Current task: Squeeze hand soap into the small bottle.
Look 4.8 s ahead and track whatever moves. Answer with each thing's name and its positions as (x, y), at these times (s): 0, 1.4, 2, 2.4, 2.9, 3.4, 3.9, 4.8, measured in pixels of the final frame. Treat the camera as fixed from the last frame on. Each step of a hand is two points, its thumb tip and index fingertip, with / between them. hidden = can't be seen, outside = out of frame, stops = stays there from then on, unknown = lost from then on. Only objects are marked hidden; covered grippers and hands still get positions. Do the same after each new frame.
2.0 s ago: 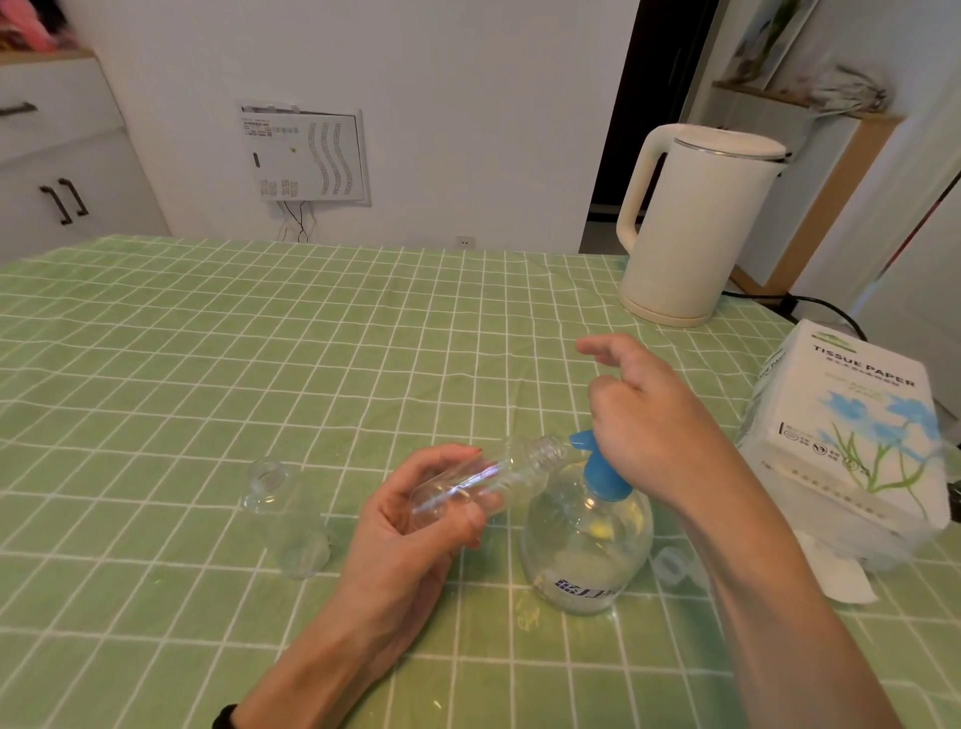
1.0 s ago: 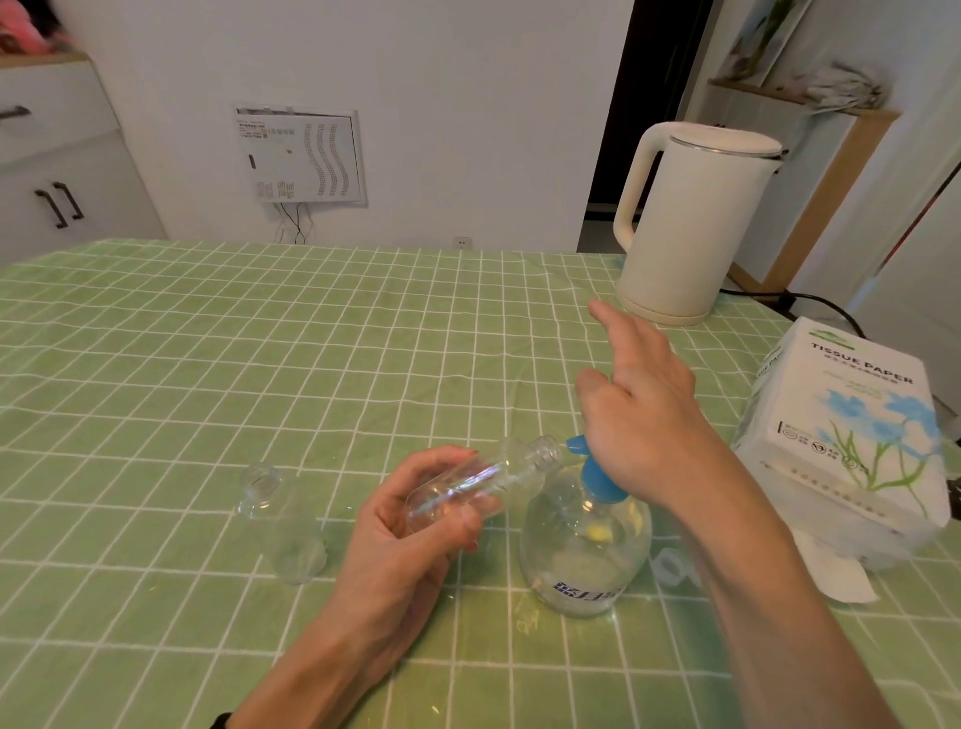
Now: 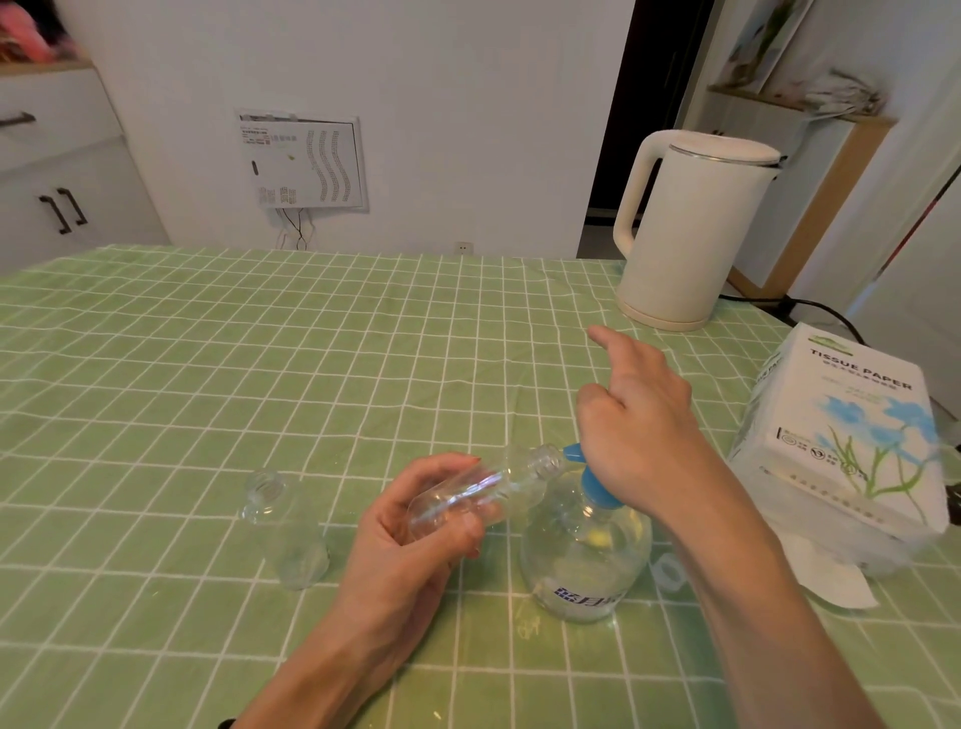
left hand: (490, 542)/(481, 472) (493, 537)/(482, 468) (492, 538)/(483, 470) (493, 534)/(481, 468) (491, 544)/(483, 473) (491, 540)/(482, 472) (496, 540)/(484, 471) (512, 542)/(487, 466)
right hand: (595, 389)/(590, 315) (591, 388)/(569, 332) (593, 389)/(570, 336) (593, 380)/(571, 327) (595, 381)/(572, 329) (590, 397)/(558, 351) (591, 384)/(559, 336) (593, 398)/(556, 348)

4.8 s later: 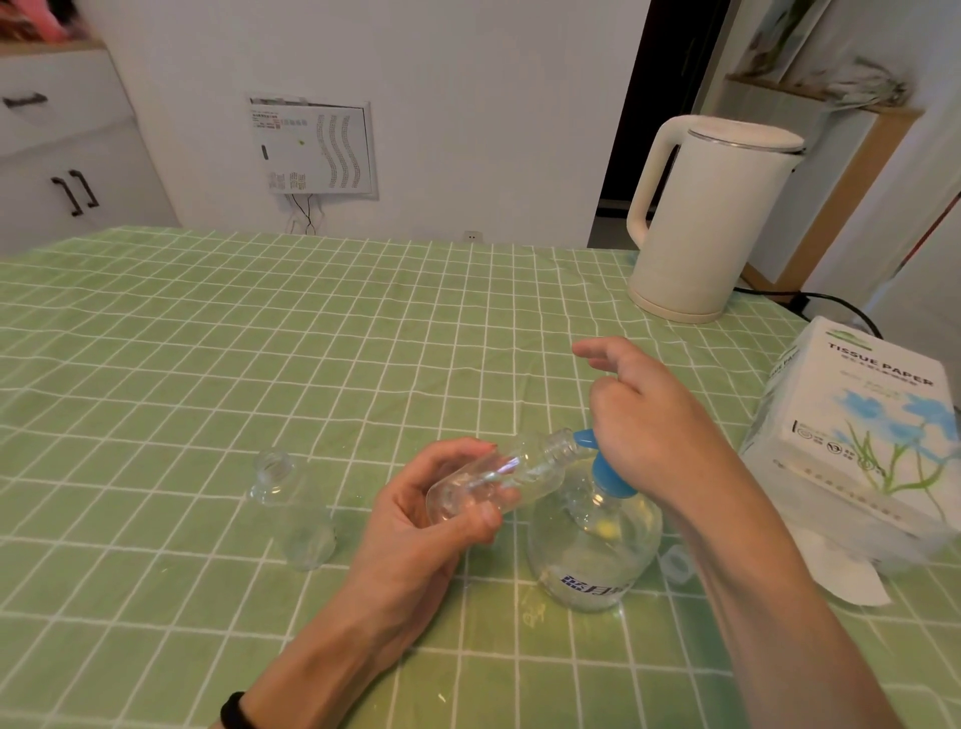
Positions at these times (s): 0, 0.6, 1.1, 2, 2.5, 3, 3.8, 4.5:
right hand: (606, 386)/(568, 335) (609, 388)/(569, 336) (612, 375)/(591, 307) (612, 388)/(590, 318) (611, 378)/(586, 314) (616, 368)/(598, 307) (605, 375)/(573, 322) (607, 376)/(573, 324)

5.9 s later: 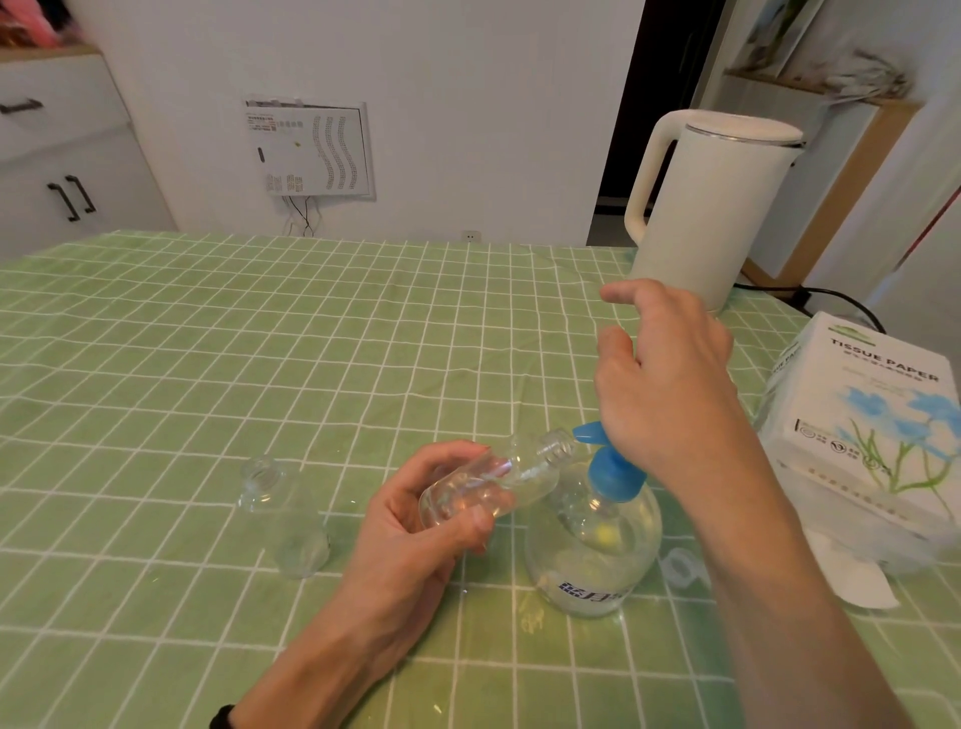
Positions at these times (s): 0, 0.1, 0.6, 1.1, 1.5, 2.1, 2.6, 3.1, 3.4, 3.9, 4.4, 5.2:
right hand: (619, 329)/(604, 281) (619, 344)/(601, 294) (620, 335)/(601, 287) (629, 340)/(609, 291) (623, 353)/(594, 308) (610, 341)/(589, 313) (617, 343)/(597, 310) (615, 356)/(586, 334) (614, 354)/(583, 331) (623, 344)/(587, 330) (614, 365)/(579, 346) (615, 355)/(586, 340)

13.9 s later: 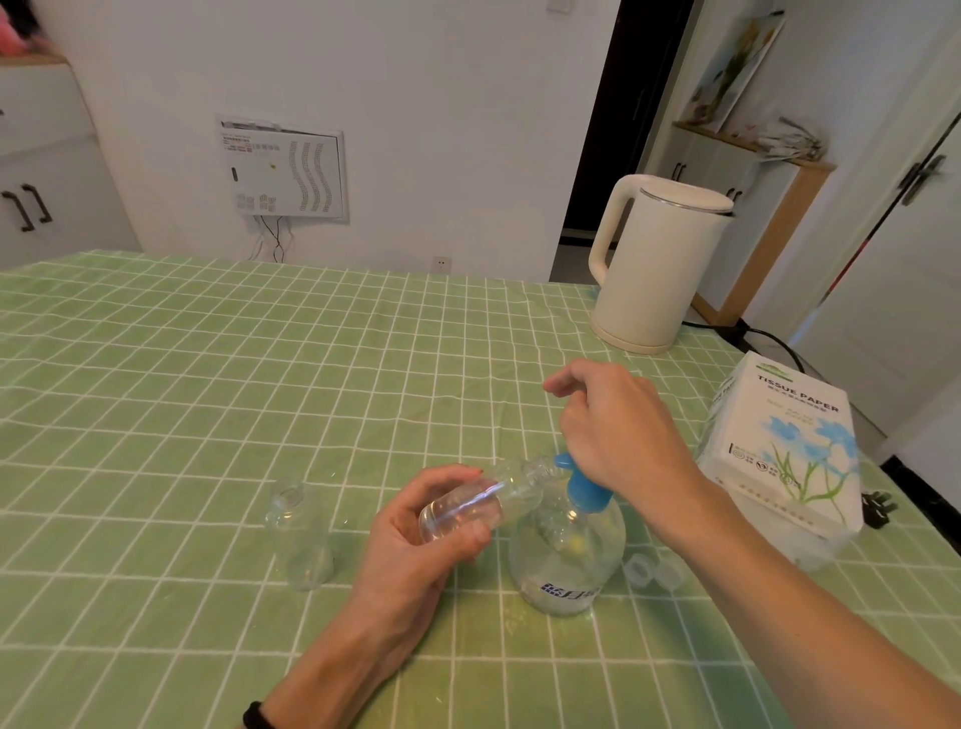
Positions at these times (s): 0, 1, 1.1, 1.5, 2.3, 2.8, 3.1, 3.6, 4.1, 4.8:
left hand: (497, 543)/(484, 482) (496, 541)/(483, 480) (495, 540)/(482, 480) (492, 533)/(484, 482) (480, 494)/(492, 483) stops

